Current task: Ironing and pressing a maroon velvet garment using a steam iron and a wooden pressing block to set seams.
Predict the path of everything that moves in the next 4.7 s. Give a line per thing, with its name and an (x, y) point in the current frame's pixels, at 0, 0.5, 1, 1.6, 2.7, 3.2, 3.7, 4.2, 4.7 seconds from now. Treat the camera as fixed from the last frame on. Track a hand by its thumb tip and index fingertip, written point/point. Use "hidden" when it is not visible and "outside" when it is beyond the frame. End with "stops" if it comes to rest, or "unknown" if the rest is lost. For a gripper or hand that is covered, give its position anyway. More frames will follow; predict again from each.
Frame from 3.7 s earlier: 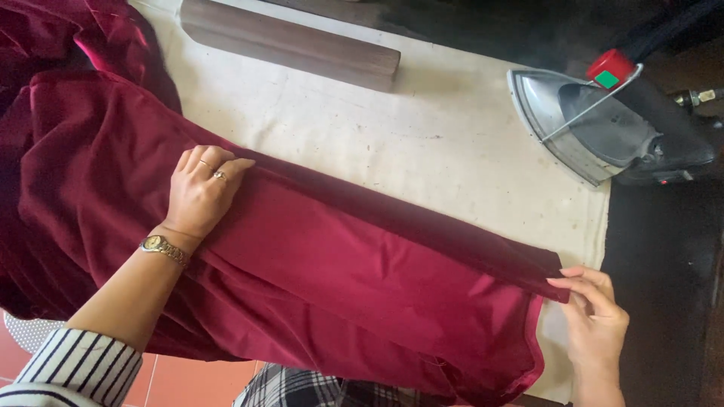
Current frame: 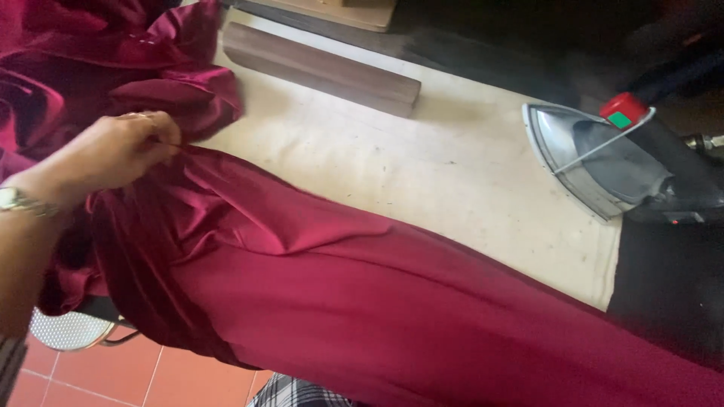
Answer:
maroon velvet garment: (249, 266) (286, 248) (302, 263) (318, 268) (289, 277) (293, 289) (280, 257) (281, 264) (287, 262)
left hand: (170, 150)/(174, 147) (279, 128)/(273, 121) (290, 113)/(278, 109) (286, 158)/(272, 140) (162, 140)/(157, 143) (337, 232)/(362, 215) (319, 335)/(320, 331) (325, 374)/(326, 344) (331, 352)/(306, 352)

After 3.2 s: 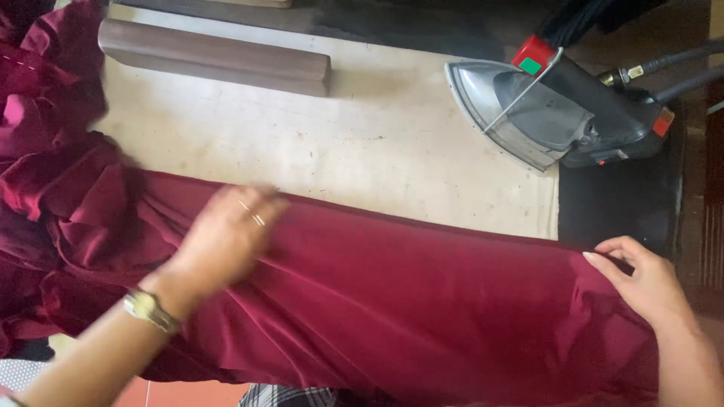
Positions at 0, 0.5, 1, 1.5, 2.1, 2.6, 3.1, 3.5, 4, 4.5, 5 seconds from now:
maroon velvet garment: (260, 288) (237, 259) (237, 266) (244, 263) (240, 267) (230, 269) (218, 264) (213, 265) (228, 273) stops
steam iron with red button: (545, 113) (545, 113) (545, 113) (546, 110) (549, 249) (498, 255) (373, 232) (258, 206) (314, 221) (347, 222) (541, 242)
wooden pressing block: (215, 57) (215, 57) (215, 57) (215, 57) (215, 57) (215, 57) (215, 57) (215, 57) (215, 57) (221, 62) (326, 199)
left hand: (263, 225)/(286, 203) (262, 333)/(265, 328) (273, 371)/(272, 340) (278, 347)/(252, 352) (180, 179)/(165, 159) (162, 189)/(142, 183) (160, 181)/(141, 179) (141, 186)/(117, 174) (132, 97)/(128, 66) (197, 81)/(190, 39) (295, 214)/(300, 168)
right hand: (590, 259)/(595, 257) (627, 259)/(633, 262) (675, 187)/(678, 187) (533, 91)/(552, 120) (539, 264)/(555, 253) (477, 268)/(502, 256) (340, 242)/(382, 248) (199, 208)/(252, 213) (263, 221)/(326, 222) (284, 224)/(349, 240) (514, 247)/(543, 239)

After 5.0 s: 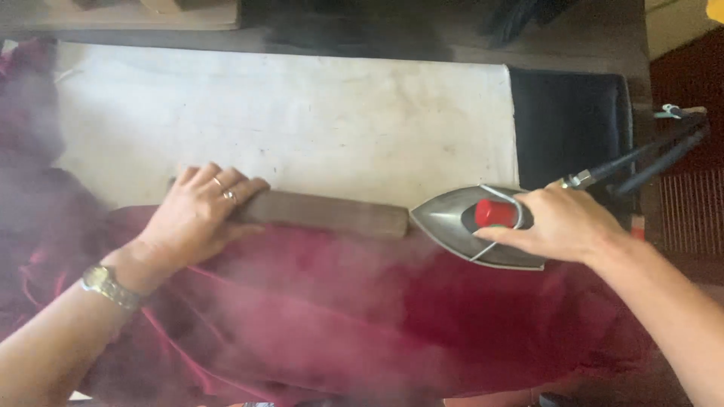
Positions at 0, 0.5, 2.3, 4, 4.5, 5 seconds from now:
maroon velvet garment: (226, 305) (226, 305) (226, 305) (164, 268) (170, 261) (189, 267)
steam iron with red button: (503, 228) (501, 146) (493, 132) stops
wooden pressing block: (294, 210) (358, 228) (259, 129) (205, 115) stops
left hand: (265, 229)/(265, 183) (318, 251)/(326, 205) (257, 158)/(231, 103) (9, 254)/(12, 233) (59, 245)/(54, 192) (128, 228)/(135, 190)
right hand: (477, 237)/(506, 225) (478, 117)/(523, 135) unknown

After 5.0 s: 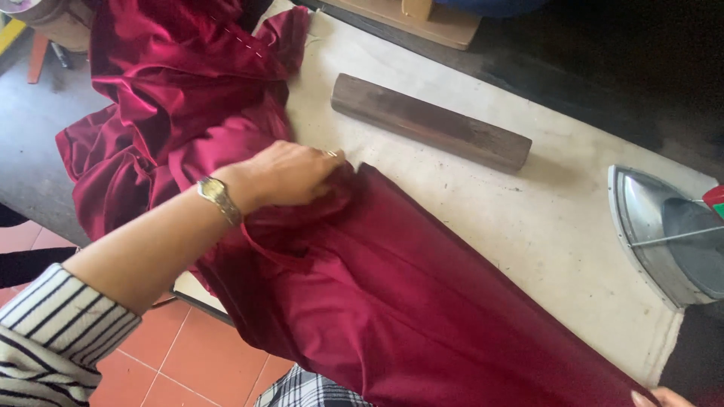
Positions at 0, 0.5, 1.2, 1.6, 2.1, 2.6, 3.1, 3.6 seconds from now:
maroon velvet garment: (305, 232) (314, 222) (298, 211) (296, 212) (307, 207) (305, 206) (305, 211) (314, 219)
wooden pressing block: (431, 123) (431, 123) (443, 93) (447, 88) stops
left hand: (324, 191)/(338, 161) (310, 136)/(319, 120) (315, 179)/(321, 139) (308, 171)/(316, 154) (323, 123)/(334, 106) (309, 160)/(301, 119) (312, 124)/(321, 99) (303, 204)/(309, 196)

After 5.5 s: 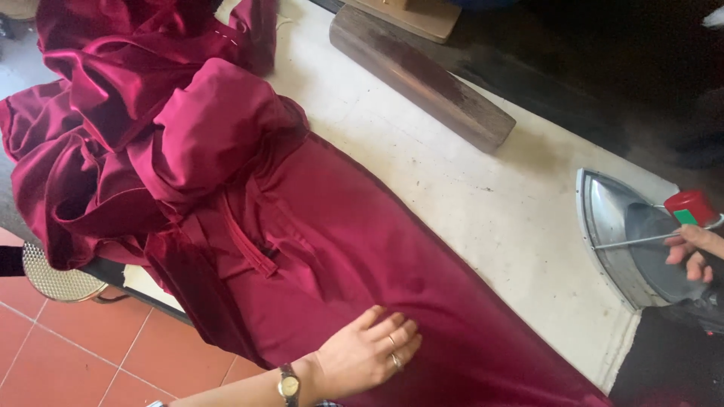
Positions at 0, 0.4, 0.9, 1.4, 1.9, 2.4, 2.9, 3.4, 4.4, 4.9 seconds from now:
steam iron with red button: (656, 243) (659, 240) (628, 254) (502, 275) (480, 261) (423, 216) (517, 282) (483, 250) (362, 170) (441, 223)
left hand: (404, 353)/(418, 339) (403, 350)/(403, 334) (346, 232)/(359, 194) (328, 202)/(351, 162) (354, 207)/(375, 176) (308, 186)/(324, 146) (316, 191)/(327, 148) (345, 203)/(357, 165) (236, 197)/(245, 182) (269, 121)/(255, 87)
right hand: (684, 223)/(664, 242) (682, 217)/(673, 246) (626, 234)/(659, 274) (489, 268)/(513, 280) (463, 253)/(497, 271) (405, 203)/(442, 227) (509, 270)/(538, 296) (476, 238)/(515, 272) (343, 156)/(389, 181) (431, 207)/(444, 217)

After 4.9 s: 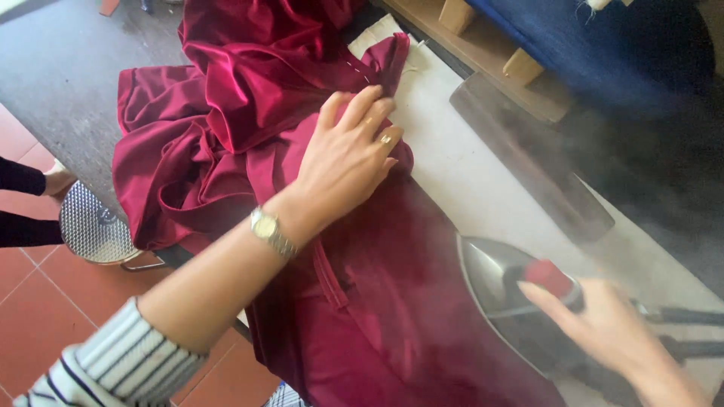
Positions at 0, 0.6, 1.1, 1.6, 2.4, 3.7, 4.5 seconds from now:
maroon velvet garment: (334, 237) (330, 222) (329, 204) (331, 216) (329, 208) stops
steam iron with red button: (537, 305) (626, 341) (626, 341) (626, 341) (621, 348) (471, 236) (575, 373)
left hand: (392, 161)/(394, 129) (377, 185)/(371, 153) (386, 157)/(391, 156) (394, 166)/(399, 167) (374, 223)/(389, 188) (337, 240)/(345, 222) (352, 271)/(364, 252)
right hand: (528, 286)/(534, 297) (480, 276)/(475, 257) (332, 255)/(352, 220) (339, 254)/(359, 223) (661, 344)/(641, 348) (451, 208)/(489, 236) (569, 352)/(620, 392)

